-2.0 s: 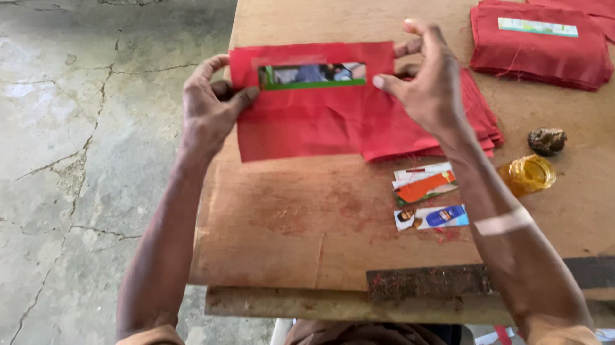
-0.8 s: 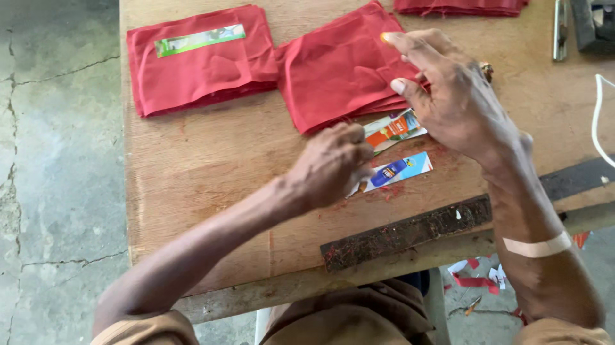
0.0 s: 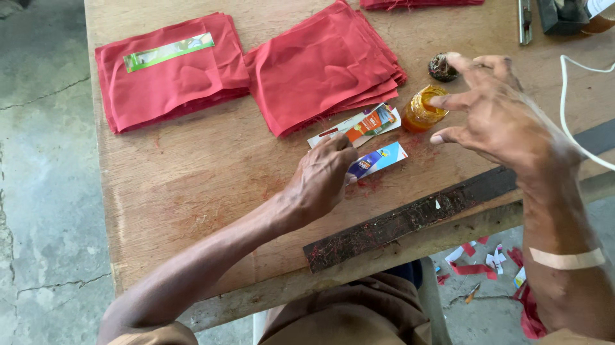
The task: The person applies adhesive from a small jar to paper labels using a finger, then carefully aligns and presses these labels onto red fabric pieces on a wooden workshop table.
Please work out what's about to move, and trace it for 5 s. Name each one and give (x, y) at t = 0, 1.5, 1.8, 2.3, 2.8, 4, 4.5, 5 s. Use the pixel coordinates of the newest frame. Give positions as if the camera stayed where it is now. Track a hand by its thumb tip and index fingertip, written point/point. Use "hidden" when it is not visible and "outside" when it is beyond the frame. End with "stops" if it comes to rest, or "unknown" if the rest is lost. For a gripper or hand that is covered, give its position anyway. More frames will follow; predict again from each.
blue and purple paper label: (370, 164) (417, 217) (414, 221) (411, 222) (406, 222) stops
left hand: (349, 175)/(353, 163) (397, 229)/(411, 216) (395, 237)/(411, 221) (394, 235)/(406, 221) (360, 216)/(363, 200) (350, 221)/(352, 201) (341, 223)/(349, 207) (362, 261)/(372, 243)
right hand: (435, 150)/(438, 112) (445, 270)/(470, 198) (436, 272)/(459, 207) (417, 279)/(437, 209) (375, 301)/(376, 239) (389, 283)/(372, 226) (387, 281)/(363, 226) (448, 257)/(443, 202)

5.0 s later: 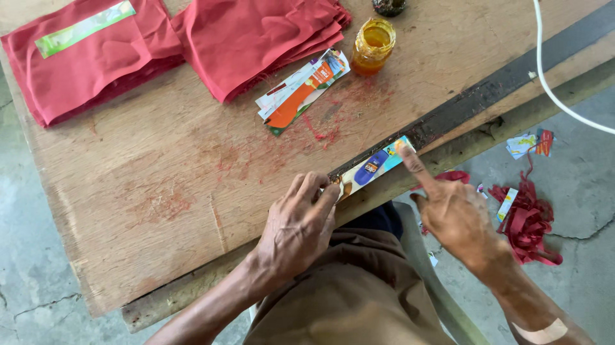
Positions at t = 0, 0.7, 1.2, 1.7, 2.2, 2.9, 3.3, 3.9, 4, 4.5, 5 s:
blue and purple paper label: (371, 168) (372, 165) (403, 151) (430, 156) (343, 193) (349, 184) (335, 184) (315, 175) stops
red fabric piece: (258, 36) (258, 36) (258, 36) (258, 36) (257, 17) (202, 12) (201, 158) (189, 195) (190, 194) (193, 193) (195, 193)
left hand: (331, 212)/(338, 191) (333, 202)/(331, 190) (323, 206)/(327, 185) (322, 193)/(324, 178) (211, 61)/(188, 67) (196, 42)/outside (173, 205)/(128, 171) (165, 245)/(117, 219) (164, 246)/(117, 223) (139, 226)/(102, 228) (114, 224)/(95, 211)
right hand: (419, 197)/(407, 142) (344, 201)/(344, 175) (411, 153)/(416, 144) (460, 172)/(473, 153) (369, 201)/(369, 187) (374, 182)/(377, 167) (356, 180)/(357, 164) (329, 174)/(327, 158) stops

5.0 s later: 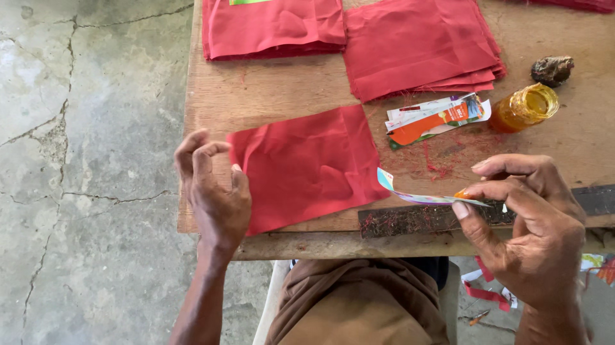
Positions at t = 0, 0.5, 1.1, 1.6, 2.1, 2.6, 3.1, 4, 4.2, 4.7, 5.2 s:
blue and purple paper label: (426, 199) (435, 202) (432, 204) (431, 203) (415, 194) (321, 141) (294, 143) (291, 143) stops
left hand: (233, 166)/(230, 149) (355, 178)/(354, 132) (240, 141)/(231, 134) (244, 165)/(205, 107) (327, 188)/(346, 177) (264, 156)/(260, 161) (252, 155)/(245, 158) (255, 156)/(236, 148) (241, 150)/(214, 134) (217, 154)/(184, 135) (249, 160)/(197, 123)
right hand: (459, 202)/(470, 189) (473, 208)/(489, 194) (468, 206)/(484, 193) (467, 204)/(483, 191) (473, 197)/(478, 182) (381, 136)/(382, 127) (336, 136)/(345, 132) (340, 132)/(349, 115) (384, 101)/(388, 76) (403, 136)/(413, 103) (330, 170)/(329, 125)

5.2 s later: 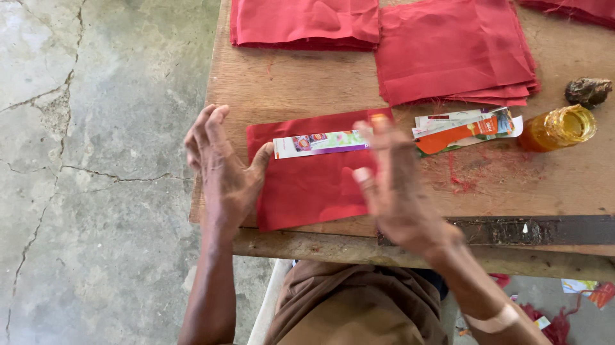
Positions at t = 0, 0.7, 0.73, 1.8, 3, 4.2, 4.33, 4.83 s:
blue and purple paper label: (323, 143) (323, 143) (323, 143) (323, 143) (342, 144) (405, 105) (413, 100) (359, 23)
red fabric piece: (324, 171) (324, 171) (324, 171) (324, 171) (346, 164) (420, 135) (448, 122) (359, 54)
left hand: (272, 153)/(223, 110) (293, 149)/(247, 103) (298, 151)/(259, 105) (287, 189)/(260, 146) (338, 148)/(294, 45) (369, 119)/(355, 16) (354, 117)/(339, 34) (280, 36)/outside
right hand: (360, 173)/(367, 126) (390, 163)/(408, 114) (392, 161)/(406, 114) (342, 176)/(348, 129) (328, 164)/(323, 55) (428, 104)/outside (476, 78)/outside (441, 27)/outside

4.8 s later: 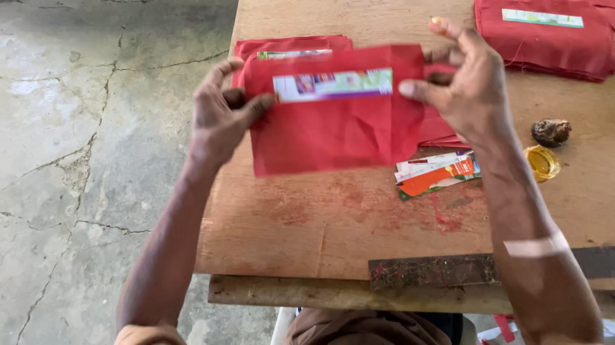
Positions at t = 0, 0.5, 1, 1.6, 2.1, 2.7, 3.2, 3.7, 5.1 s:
blue and purple paper label: (332, 85) (295, 50) (301, 47) stops
red fabric piece: (334, 110) (294, 68) (298, 65) stops
orange paper label: (439, 178) (439, 178) (439, 178) (439, 178) (439, 178) (439, 178) (486, 159) (491, 172) (551, 225)
left hand: (266, 97)/(240, 62) (250, 55)/(221, 29) (241, 30)/outside unknown
right hand: (402, 87)/(432, 25) (353, 46)/(370, 11) (347, 93)/(340, 53) (357, 112)/(347, 74) (369, 109)/(368, 68) (519, 182)/(551, 134) (546, 215)/(564, 170) (531, 202)/(539, 162) (562, 332)/outside

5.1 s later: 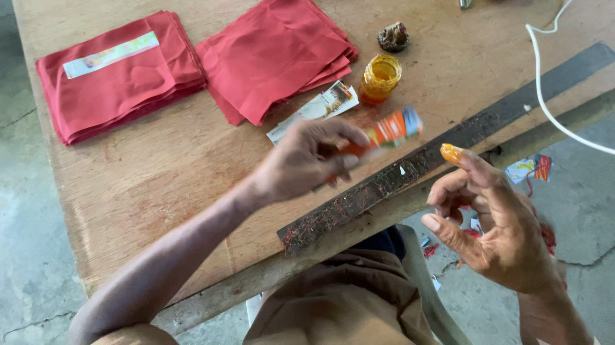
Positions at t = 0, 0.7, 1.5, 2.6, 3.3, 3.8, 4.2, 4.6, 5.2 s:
orange paper label: (375, 137) (379, 192) (371, 195) (370, 194) (370, 194) (370, 194) (366, 198) (369, 196) (379, 186)
left hand: (351, 159)/(362, 146) (375, 209)/(382, 197) (343, 183)/(341, 172) (331, 192)/(332, 177) (297, 206)/(296, 187) (315, 212)/(311, 199) (333, 240)/(337, 221) (334, 237)/(334, 227) (327, 228)/(324, 208)
right hand: (431, 221)/(458, 152) (412, 242)/(422, 175) (367, 271)/(357, 204) (380, 251)/(367, 189) (372, 254)/(342, 204) (372, 256)/(338, 210) (427, 217)/(404, 169) (397, 239)/(394, 193) (363, 204)/(365, 194)

